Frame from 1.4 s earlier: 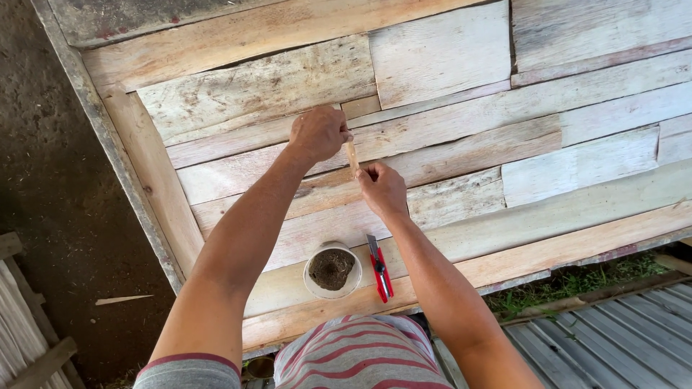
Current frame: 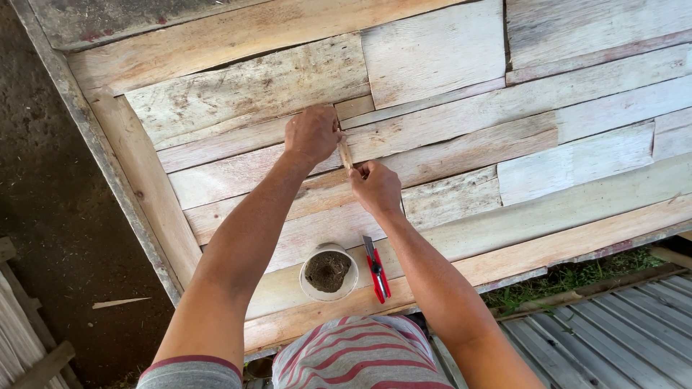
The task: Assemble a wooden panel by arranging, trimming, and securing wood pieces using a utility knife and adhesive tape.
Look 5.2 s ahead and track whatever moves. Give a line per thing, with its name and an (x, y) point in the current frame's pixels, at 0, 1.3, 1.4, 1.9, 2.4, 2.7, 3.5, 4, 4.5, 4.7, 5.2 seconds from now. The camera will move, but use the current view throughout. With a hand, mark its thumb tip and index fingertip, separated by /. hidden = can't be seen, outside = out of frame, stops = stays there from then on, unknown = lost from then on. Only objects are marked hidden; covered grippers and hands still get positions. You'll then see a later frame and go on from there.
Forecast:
left hand: (339, 137)/(334, 134) (321, 176)/(304, 141) (320, 176)/(304, 141) (320, 176)/(303, 141) (321, 173)/(340, 136) (327, 169)/(343, 137) (334, 165)/(350, 144) stops
right hand: (351, 176)/(354, 181) (358, 159)/(350, 133) (356, 159)/(350, 134) (356, 157)/(350, 133) (356, 158)/(349, 131) (355, 160)/(350, 133) (347, 175)/(356, 171) (345, 176)/(353, 171) (352, 173)/(364, 164) (354, 173)/(364, 165) (360, 181)/(367, 173)

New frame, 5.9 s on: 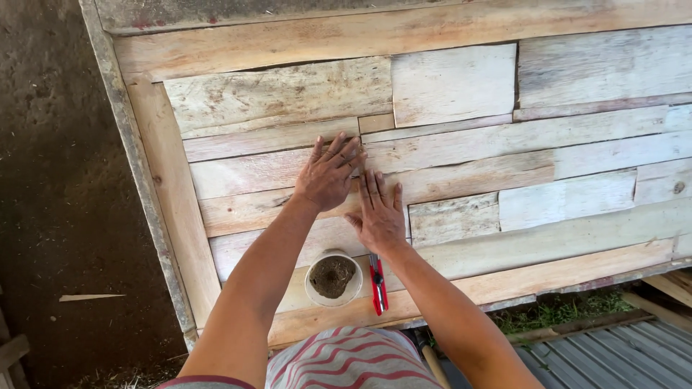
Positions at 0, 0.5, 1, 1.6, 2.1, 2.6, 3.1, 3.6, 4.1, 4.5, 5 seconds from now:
left hand: (351, 176)/(368, 154) (351, 178)/(366, 150) (351, 175)/(367, 148) (353, 173)/(364, 146) (354, 173)/(365, 146) (351, 173)/(364, 147) (353, 173)/(361, 146) (350, 169)/(360, 146) (347, 172)/(361, 147) (296, 194)/(300, 171) (215, 302)/(197, 271)
right hand: (345, 215)/(360, 177) (364, 199)/(367, 180) (358, 209)/(367, 185) (357, 207)/(362, 178) (355, 196)/(364, 165) (361, 204)/(367, 197) (357, 181)/(363, 152) (358, 178)/(362, 151) (359, 210)/(361, 189) (370, 226)/(370, 207) (257, 321)/(237, 306)

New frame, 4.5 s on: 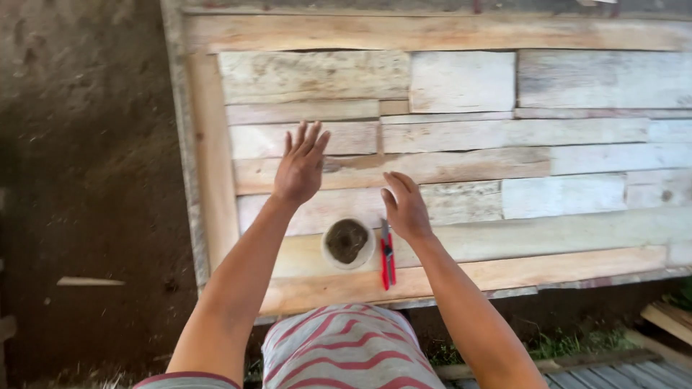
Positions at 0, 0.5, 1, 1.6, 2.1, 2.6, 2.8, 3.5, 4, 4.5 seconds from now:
red utility knife: (387, 256) (387, 256) (387, 256) (387, 256) (387, 245) (389, 245) (411, 226) (270, 298) (252, 307) (251, 308)
left hand: (321, 157)/(328, 133) (234, 254)/(221, 223) (241, 281)/(226, 240) (239, 281)/(227, 240) (319, 257)/(309, 226) (327, 248)/(324, 228) (337, 246)/(336, 229) (234, 259)/(254, 240) (240, 263)/(255, 239) (241, 263)/(256, 239)
right hand: (384, 192)/(386, 175) (274, 271)/(258, 251) (260, 295)/(248, 275) (260, 295)/(251, 280) (376, 251)/(389, 244) (380, 248)/(394, 239) (408, 230)/(417, 231) (245, 299)/(253, 292) (229, 310)/(239, 306) (226, 308)/(236, 308)

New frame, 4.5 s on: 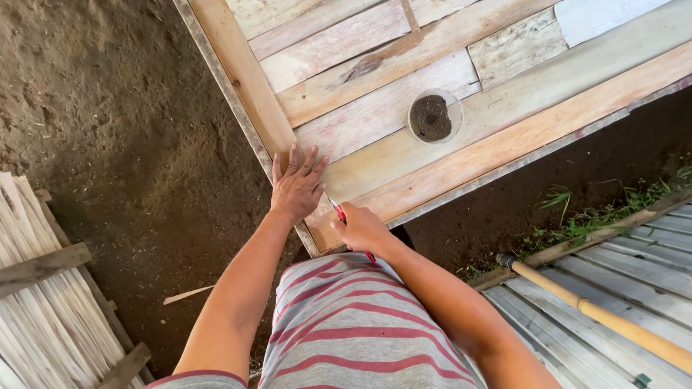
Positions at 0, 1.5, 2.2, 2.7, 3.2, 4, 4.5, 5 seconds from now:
red utility knife: (349, 227) (346, 226) (347, 226) (348, 220) (363, 194) (470, 149) (544, 97) (535, 91)
left hand: (325, 185)/(329, 159) (324, 187)/(331, 161) (326, 186)/(324, 153) (327, 189)/(329, 160) (325, 188)/(331, 165) (366, 120)/(364, 105) (514, 90)/(507, 48) (484, 92)/(484, 51)
right hand: (333, 223)/(340, 223) (335, 227)/(341, 214) (331, 226)/(338, 214) (337, 224)/(341, 209) (354, 197)/(358, 166) (458, 134)/(461, 128) (537, 78)/(537, 76) (524, 85)/(523, 79)

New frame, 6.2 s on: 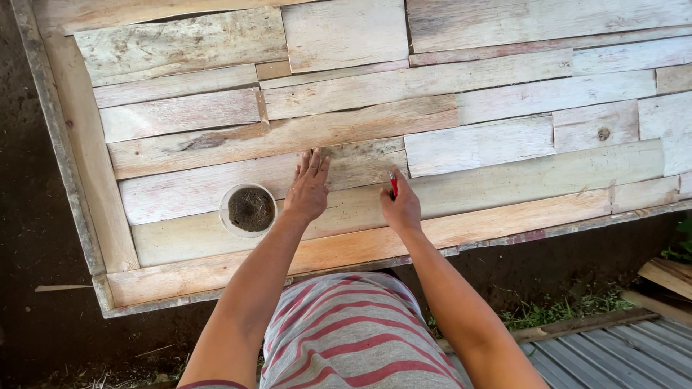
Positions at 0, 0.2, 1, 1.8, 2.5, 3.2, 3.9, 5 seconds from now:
red utility knife: (396, 192) (392, 190) (367, 165) (369, 168) (281, 215) (205, 151) outside (58, 1)
left hand: (327, 188)/(327, 157) (326, 190)/(326, 158) (338, 184)/(332, 148) (337, 182)/(333, 149) (230, 194)/(225, 190) (89, 141)/(107, 158) outside (45, 36)/(57, 39)
right hand: (378, 193)/(392, 171) (381, 190)/(392, 170) (354, 168)/(357, 141) (356, 173)/(358, 143) (258, 210)/(268, 200) (182, 146)/(202, 143) outside outside

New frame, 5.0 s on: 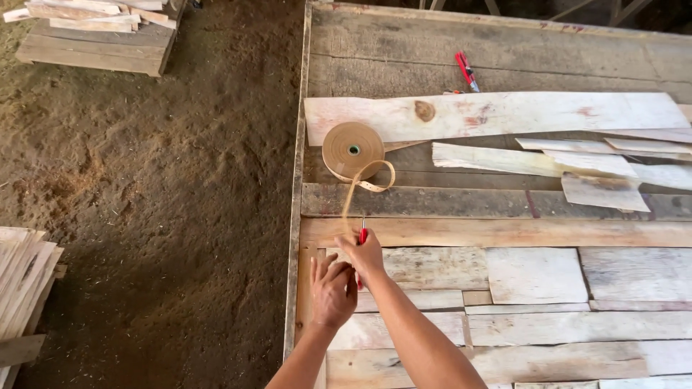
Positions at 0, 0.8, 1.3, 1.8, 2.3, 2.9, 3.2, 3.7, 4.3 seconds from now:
red utility knife: (362, 246) outside outside (382, 354) (385, 317) (326, 187) (326, 186) (336, 185) (370, 274)
roll of brown tape: (354, 151) (356, 156) (340, 165) (335, 154) stops
long strip of brown tape: (355, 184) (367, 273) (351, 313) (349, 297) (355, 306) (344, 271) (347, 279) (340, 295) (375, 349)
left hand: (354, 275)/(356, 275) (388, 357)/(386, 361) outside outside (320, 282)/(324, 281) (309, 186)/(313, 178) (310, 184)/(317, 184) (314, 183)/(320, 180) (348, 263)/(353, 268)
right hand: (335, 238)/(351, 231) outside (393, 382)/(396, 378) (370, 362)/(374, 360) (376, 344)/(386, 329) (312, 191)/(322, 189) (318, 186)/(324, 190) (323, 183)/(327, 187) (350, 273)/(356, 266)

